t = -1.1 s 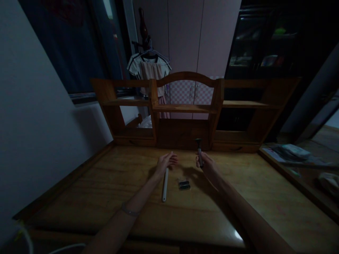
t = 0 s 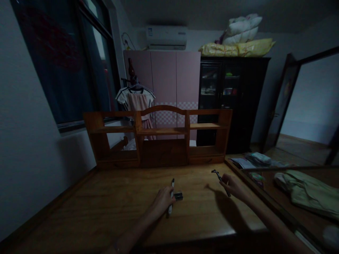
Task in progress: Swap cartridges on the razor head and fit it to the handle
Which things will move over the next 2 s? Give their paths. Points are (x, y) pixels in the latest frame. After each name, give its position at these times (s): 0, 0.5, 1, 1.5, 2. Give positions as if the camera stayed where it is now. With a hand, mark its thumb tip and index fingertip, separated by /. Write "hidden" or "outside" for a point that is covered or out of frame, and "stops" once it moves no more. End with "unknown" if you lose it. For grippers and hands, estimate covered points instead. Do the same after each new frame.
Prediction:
black and silver razor handle: (222, 181) (241, 192) (239, 188) (236, 187) (241, 190)
white toothbrush: (172, 197) (223, 194) (219, 194) stops
clear tray of razor cartridges: (179, 196) (231, 194) stops
dark razor cartridge: (214, 171) (233, 184) stops
left hand: (173, 199)/(175, 195) (227, 196)/(225, 192) (224, 196)/(222, 193) (226, 198)/(223, 196) (226, 200)/(223, 198)
right hand: (221, 181)/(223, 184) (241, 191)/(243, 193) (235, 187)/(235, 184) (229, 191)/(233, 192) (241, 190)/(241, 192)

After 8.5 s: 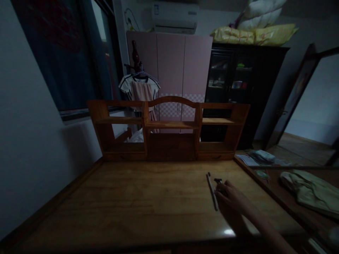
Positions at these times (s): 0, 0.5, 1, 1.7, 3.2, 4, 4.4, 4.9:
black and silver razor handle: (220, 186) (182, 185) (184, 183) (184, 170) (180, 172) stops
white toothbrush: (212, 191) (172, 182) (168, 185) (163, 193) stops
clear tray of razor cartridges: hidden (176, 195) (178, 194) (174, 188) stops
dark razor cartridge: (218, 180) (181, 181) (183, 179) (179, 163) (172, 168) (172, 168) (174, 168) (175, 170)
right hand: (219, 191)/(217, 189) (179, 193)/(179, 188) (182, 189)/(180, 188) (183, 172)/(180, 171) (181, 174)/(177, 173) stops

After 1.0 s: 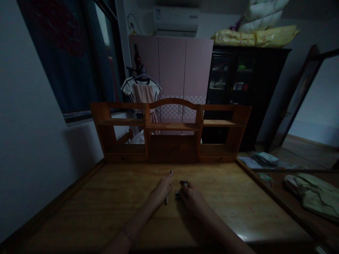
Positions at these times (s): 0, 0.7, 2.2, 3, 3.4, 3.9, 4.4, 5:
black and silver razor handle: (185, 186) (184, 172) (180, 175) (181, 175) (182, 174) stops
white toothbrush: (168, 188) (166, 195) stops
clear tray of razor cartridges: (179, 197) (174, 191) stops
dark razor cartridge: (184, 182) (180, 165) (173, 171) (172, 171) (174, 170) stops
left hand: (171, 185)/(174, 177) (171, 172)/(173, 172) (172, 171)/(173, 170) (170, 172)/(173, 171) (174, 172)/(174, 169) (173, 172)/(175, 170) (172, 170)/(174, 169) (175, 173)/(175, 170)
right hand: (183, 192)/(181, 191) (184, 174)/(181, 173) (182, 177)/(178, 176) stops

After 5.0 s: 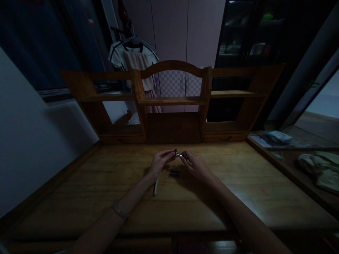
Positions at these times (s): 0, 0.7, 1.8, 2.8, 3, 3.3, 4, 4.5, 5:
black and silver razor handle: (185, 157) (186, 160) (186, 159) (193, 152) (194, 152) (194, 152) (193, 153) (195, 151) (182, 166)
white toothbrush: (156, 186) (156, 186) (156, 186) (156, 186) (156, 186) (156, 186) (156, 186) (156, 186) (157, 168)
dark razor cartridge: (176, 153) (177, 155) (177, 155) (177, 158) (177, 165) (177, 168) (176, 169) (174, 171) (174, 171)
left hand: (174, 154)/(175, 151) (176, 156)/(177, 153) (177, 156)/(177, 154) (177, 158)/(178, 158) (177, 164)/(178, 165) (177, 166)/(178, 167) (177, 166)/(177, 165) (174, 162)/(172, 159) (158, 166)/(156, 169)
right hand: (182, 158)/(180, 157) (181, 160)/(184, 164) (181, 160)/(184, 163) (191, 148)/(190, 156) (192, 147)/(192, 155) (192, 148)/(191, 156) (189, 151)/(191, 157) (192, 150)/(192, 154) (182, 169)/(180, 169)

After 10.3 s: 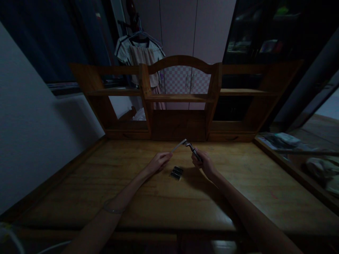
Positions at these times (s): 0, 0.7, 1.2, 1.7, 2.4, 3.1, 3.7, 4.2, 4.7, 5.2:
black and silver razor handle: (195, 154) (196, 153) (195, 153) (196, 153) (196, 152) (200, 147) (194, 150) (195, 151) (193, 151) (196, 148)
left hand: (172, 154)/(167, 161) (174, 156)/(170, 163) (173, 155)/(169, 162) (172, 153)/(168, 160) (172, 153)/(169, 160) (168, 150)/(166, 159) (172, 153)/(171, 157) (173, 154)/(173, 157) stops
right hand: (196, 148)/(198, 160) (196, 148)/(197, 159) (195, 149)/(197, 159) (196, 149)/(199, 160) (197, 150)/(200, 160) (198, 149)/(197, 147) (195, 152)/(192, 149) (194, 152)/(192, 150) (193, 153)/(191, 150) (195, 151)/(195, 148)

